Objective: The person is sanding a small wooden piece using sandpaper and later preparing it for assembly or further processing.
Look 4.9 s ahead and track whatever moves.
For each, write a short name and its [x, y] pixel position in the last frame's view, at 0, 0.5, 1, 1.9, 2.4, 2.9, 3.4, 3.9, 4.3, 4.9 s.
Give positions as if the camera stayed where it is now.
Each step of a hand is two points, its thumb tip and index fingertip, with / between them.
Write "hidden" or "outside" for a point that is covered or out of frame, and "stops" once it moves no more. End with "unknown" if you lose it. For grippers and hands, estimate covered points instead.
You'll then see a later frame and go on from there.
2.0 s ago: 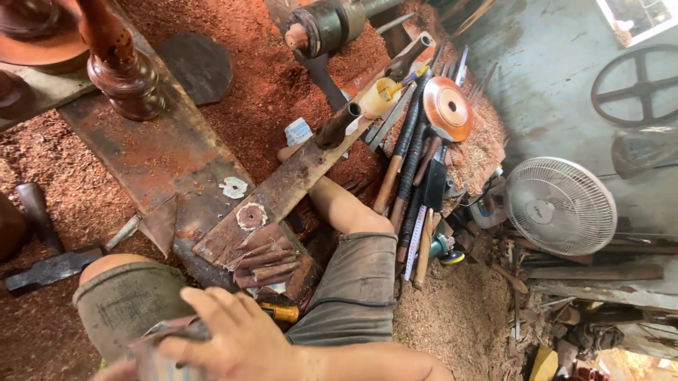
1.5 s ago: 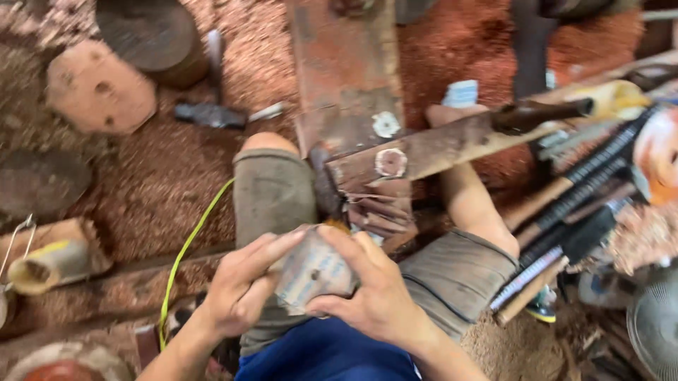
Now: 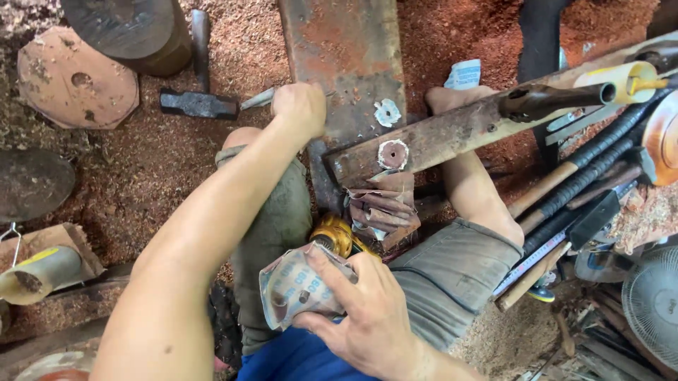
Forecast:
stack of blue-printed sandpaper sheets: [302, 290] [315, 283] [319, 272] [309, 289] [316, 288] [309, 285] [305, 287] [279, 297] [288, 288] [303, 274]
folded brown sandpaper piece: [316, 111] [302, 145] [318, 282] [317, 294] [319, 287] [312, 283] [306, 287] hidden hidden hidden
curled pale sandpaper piece: [257, 99] [257, 99] [257, 99] [257, 99] [257, 99] [257, 99] [257, 99] [257, 99] [278, 91] [287, 73]
left hand: [332, 126]/[310, 103] [307, 172]/[292, 195] [306, 341]/[320, 323] [284, 356]/[292, 335] [280, 361]/[290, 337] [293, 347]/[304, 328] [267, 348]/[276, 330] unknown
right hand: [301, 323]/[311, 250] [307, 316]/[330, 242] [322, 301]/[335, 245] [328, 339]/[330, 249] [340, 271]/[333, 249] [356, 284]/[333, 278] [340, 296]/[329, 266] [300, 336]/[331, 291] [431, 94]/[442, 92] [448, 134]/[469, 120]

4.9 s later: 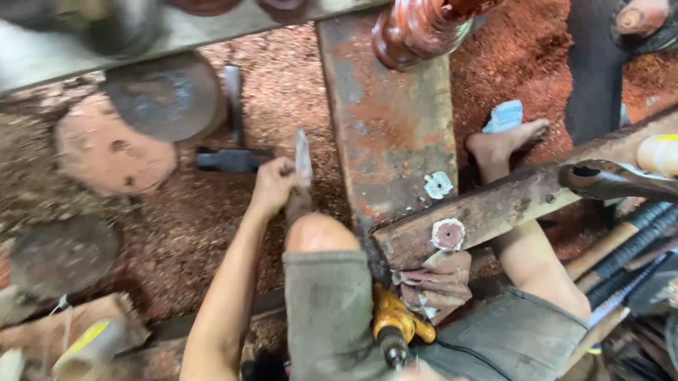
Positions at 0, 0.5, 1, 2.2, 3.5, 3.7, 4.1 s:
curled pale sandpaper piece: [303, 159] [304, 351] outside outside [375, 189] [362, 191] [349, 193]
left hand: [300, 177]/[296, 174] outside outside outside [369, 230]/[370, 223] [393, 231]/[391, 210] [429, 311]/[414, 288]
right hand: [478, 251]/[498, 227] outside outside outside outside outside outside

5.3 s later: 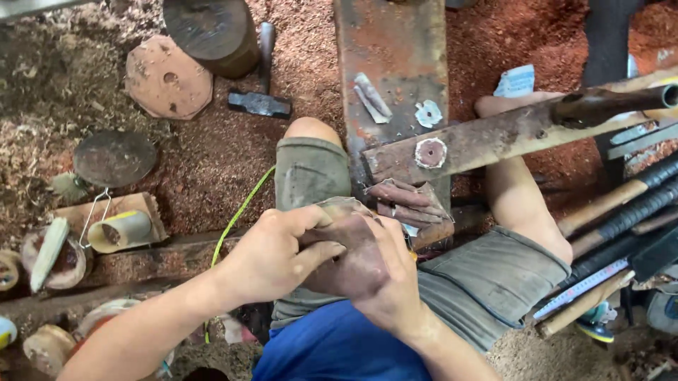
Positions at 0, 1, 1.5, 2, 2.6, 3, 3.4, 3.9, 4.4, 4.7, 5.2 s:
stack of blue-printed sandpaper sheets: [341, 228] [340, 243] [345, 252] [341, 253] [334, 255] [336, 250] [336, 253] [335, 252] [336, 249] [339, 247] [340, 243]
worn reddish sandpaper square: [344, 259] [342, 243] [348, 256] [344, 261] [337, 263] [344, 261] [340, 259] [342, 261] [344, 259] [343, 255] [340, 246]
left hand: [340, 252]/[346, 231] [303, 283]/[323, 252] [315, 291]/[325, 262] [321, 296]/[341, 254] [339, 300]/[347, 255] [337, 294]/[366, 245] [339, 290]/[349, 239] [339, 294]/[360, 246] [331, 296]/[350, 246] [324, 303]/[333, 264] [320, 254]/[327, 221]
right hand: [341, 270]/[360, 213] [333, 262]/[355, 208] [374, 272]/[373, 225] [375, 268]/[383, 261] [383, 270]/[389, 263] [382, 271]/[387, 274] [387, 265]/[388, 251] [385, 265]/[397, 262] [386, 260]/[373, 247] [391, 261]/[385, 245] [339, 279]/[382, 227]

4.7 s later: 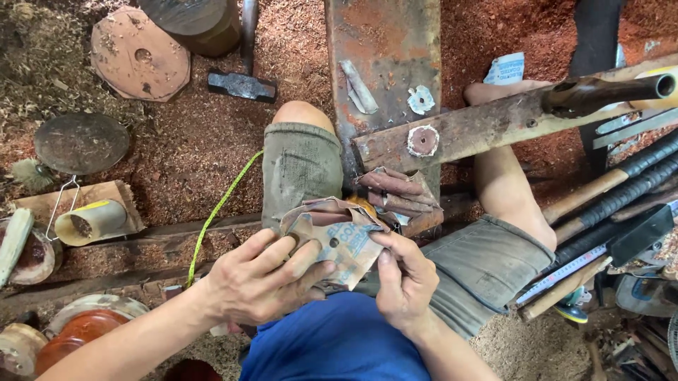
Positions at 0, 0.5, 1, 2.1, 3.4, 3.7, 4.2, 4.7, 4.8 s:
worn reddish sandpaper square: hidden hidden hidden [324, 80] [336, 231] [326, 252] [321, 251] [328, 256] [334, 260]
left hand: [320, 299]/[329, 259] [314, 249]/[321, 214] [307, 265]/[318, 204] [358, 113]/[337, 94] [295, 280]/[321, 249] [292, 279]/[325, 249] [279, 274]/[300, 251] [309, 257]/[318, 235] [318, 267]/[345, 228]
right hand: [386, 252]/[380, 236] [333, 272]/[377, 219] [329, 271]/[375, 216] [333, 270]/[384, 202] [340, 264]/[363, 203] [361, 237]/[361, 209] [364, 243]/[367, 203] [369, 240]/[386, 246] [370, 241]/[383, 242]

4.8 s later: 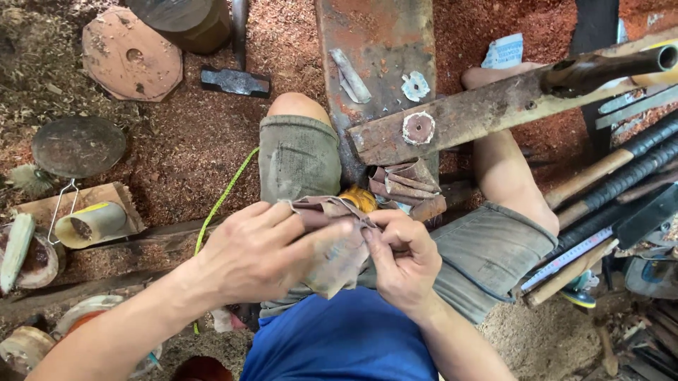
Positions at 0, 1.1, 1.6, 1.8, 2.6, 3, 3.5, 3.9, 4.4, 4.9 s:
stack of blue-printed sandpaper sheets: [331, 243] [339, 236] [338, 199] [334, 200] [329, 220] [337, 227] [341, 233] [335, 234] [331, 236] [338, 230]
worn reddish sandpaper square: hidden [402, 193] [339, 253] [358, 231] [345, 240] [342, 242] [344, 237] [338, 242] [333, 245] [339, 238]
left hand: [316, 262]/[342, 221] [336, 281]/[360, 207] [350, 247]/[365, 194] [348, 273]/[342, 200] [343, 265]/[353, 196] [321, 303]/[346, 198] [316, 216]/[306, 222] [293, 217]/[295, 213] [289, 223]/[283, 223] [329, 217]/[312, 203]
right hand: [369, 235]/[382, 236] [410, 211]/[416, 199] [364, 256]/[380, 242] [376, 222]/[391, 215] [353, 285]/[337, 252] [356, 287]/[331, 247] [349, 280]/[330, 252] [357, 282]/[332, 254] [363, 282]/[334, 264] [362, 284]/[336, 252]

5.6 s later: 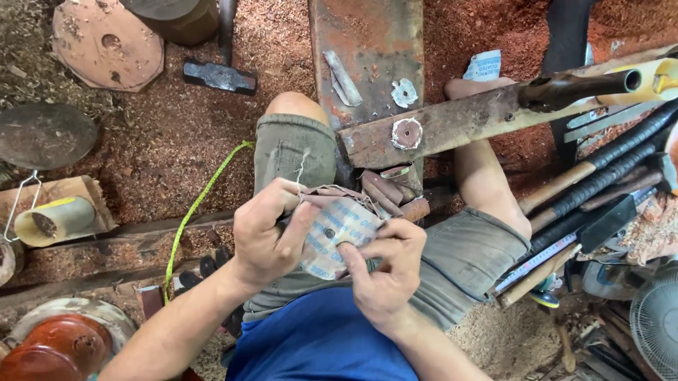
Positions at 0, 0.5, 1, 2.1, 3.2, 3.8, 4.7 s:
stack of blue-printed sandpaper sheets: [332, 233] [326, 234] [325, 227] [326, 227] [344, 209] [339, 219] [338, 203]
worn reddish sandpaper square: [334, 235] [326, 236] [325, 228] [326, 227] [344, 211] [339, 221] hidden
worn reddish sandpaper square: hidden hidden hidden hidden hidden [383, 187] [326, 216]
left hand: [310, 204]/[302, 208] [309, 203]/[303, 195] [298, 196]/[302, 195] [303, 191]/[300, 156] [358, 264]/[342, 166] [349, 260]/[338, 171] [339, 251]/[347, 186]
right hand: [342, 246]/[367, 247] [338, 255]/[360, 215] [346, 247]/[373, 238] [365, 232]/[378, 210] [371, 245]/[370, 154] [365, 214]/[373, 201] [335, 271]/[310, 241]

